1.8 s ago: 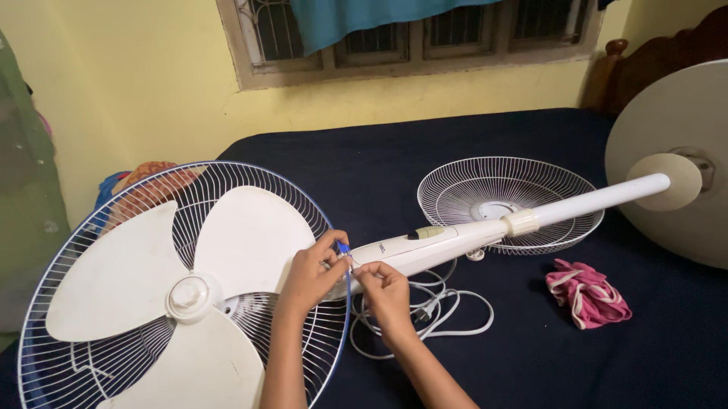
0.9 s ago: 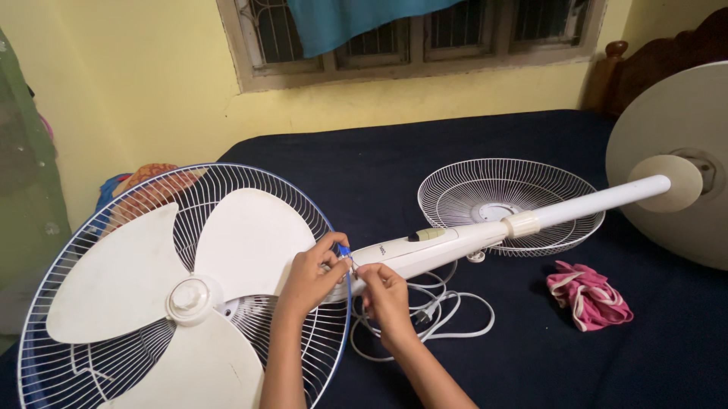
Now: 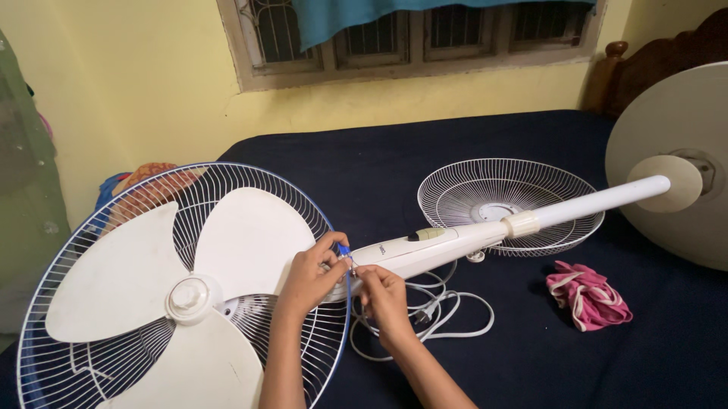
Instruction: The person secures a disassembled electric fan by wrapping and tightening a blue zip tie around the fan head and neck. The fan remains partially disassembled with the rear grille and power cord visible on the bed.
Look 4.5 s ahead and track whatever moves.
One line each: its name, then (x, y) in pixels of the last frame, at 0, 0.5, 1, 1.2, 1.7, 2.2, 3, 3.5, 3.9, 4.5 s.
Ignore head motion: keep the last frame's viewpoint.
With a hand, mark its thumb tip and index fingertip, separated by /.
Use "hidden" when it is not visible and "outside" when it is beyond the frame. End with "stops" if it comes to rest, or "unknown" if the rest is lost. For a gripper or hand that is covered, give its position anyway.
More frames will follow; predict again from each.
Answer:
blue plastic fan rim band: (342, 249) (343, 248) (343, 248) (344, 249) (344, 250) (346, 252) (349, 251) (349, 251) (349, 253) (358, 262)
left hand: (349, 261)/(349, 247) (350, 261)/(349, 247) (350, 262)/(349, 247) (351, 260)/(350, 247) (349, 260)/(351, 251) (349, 258)/(352, 252) (362, 271)/(352, 246) (356, 270)/(357, 244) (352, 267)/(355, 244) (356, 257)/(361, 249)

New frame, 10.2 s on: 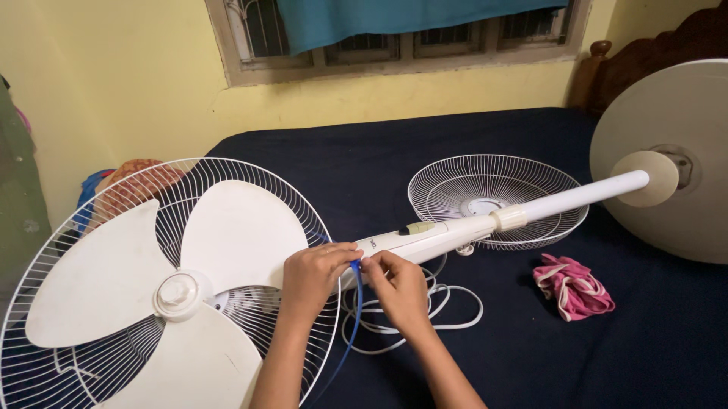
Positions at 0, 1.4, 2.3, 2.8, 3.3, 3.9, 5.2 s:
blue plastic fan rim band: (355, 265) (355, 265) (355, 261) (328, 229) (263, 234) (235, 232) (250, 234)
left hand: (353, 261)/(357, 252) (353, 260)/(357, 253) (349, 255)/(355, 248) (321, 242)/(315, 232) (276, 245)/(275, 225) (248, 245)/(245, 223) (259, 247)/(260, 227)
right hand: (366, 260)/(366, 267) (365, 261)/(362, 271) (358, 267)/(367, 259) (340, 251)/(341, 247) (297, 252)/(299, 243) (270, 241)/(269, 242) (274, 245)/(279, 243)

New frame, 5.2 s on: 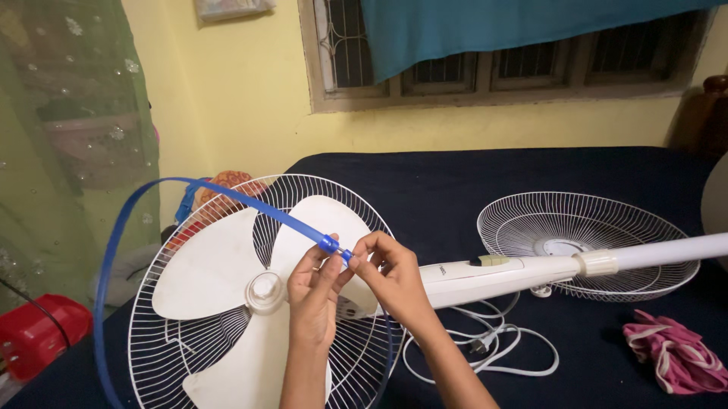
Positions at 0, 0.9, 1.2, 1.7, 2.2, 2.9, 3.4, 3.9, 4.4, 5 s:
right hand: (351, 257)/(354, 256) (364, 249)/(363, 258) (358, 257)/(361, 259) (362, 260)/(366, 257) stops

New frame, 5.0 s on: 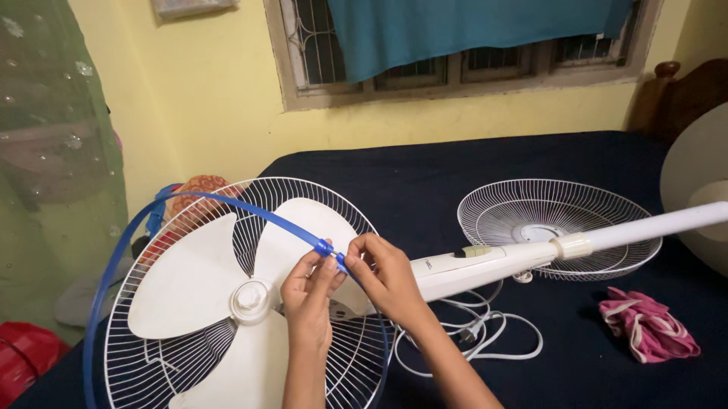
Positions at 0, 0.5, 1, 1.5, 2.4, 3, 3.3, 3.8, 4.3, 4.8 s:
right hand: (348, 258)/(352, 258) (347, 258)/(353, 256) (345, 258)/(349, 261) (356, 246)/(356, 261) (349, 255)/(355, 258) stops

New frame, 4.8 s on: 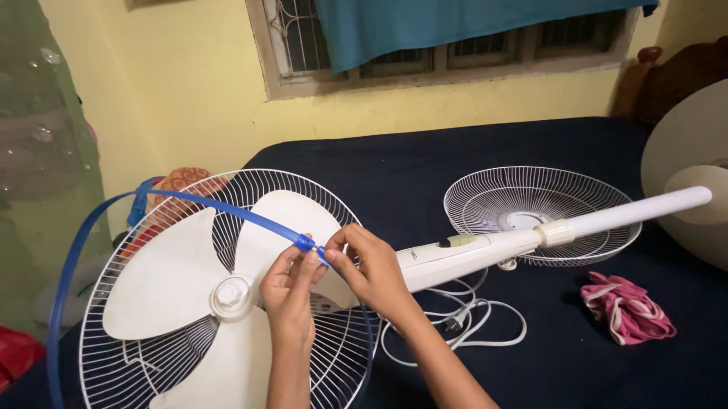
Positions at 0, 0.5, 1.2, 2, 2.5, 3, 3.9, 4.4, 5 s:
blue plastic fan rim band: (304, 243) (302, 243) (302, 244) (301, 246) (304, 247) (306, 245) (379, 195) (383, 290) (395, 276)
left hand: (311, 254)/(309, 242) (311, 254)/(310, 242) (308, 255)/(307, 242) (307, 256)/(307, 244) (309, 255)/(309, 241) (310, 256)/(313, 246) (293, 243)/(294, 222) (275, 262)/(266, 247) (273, 267)/(256, 249)
right hand: (326, 254)/(333, 252) (327, 256)/(331, 253) (323, 257)/(326, 251) (327, 255)/(329, 252) (326, 257)/(330, 256) (324, 262)/(331, 257) (383, 207)/(389, 203) (397, 273)/(399, 268) (382, 274)/(386, 269)

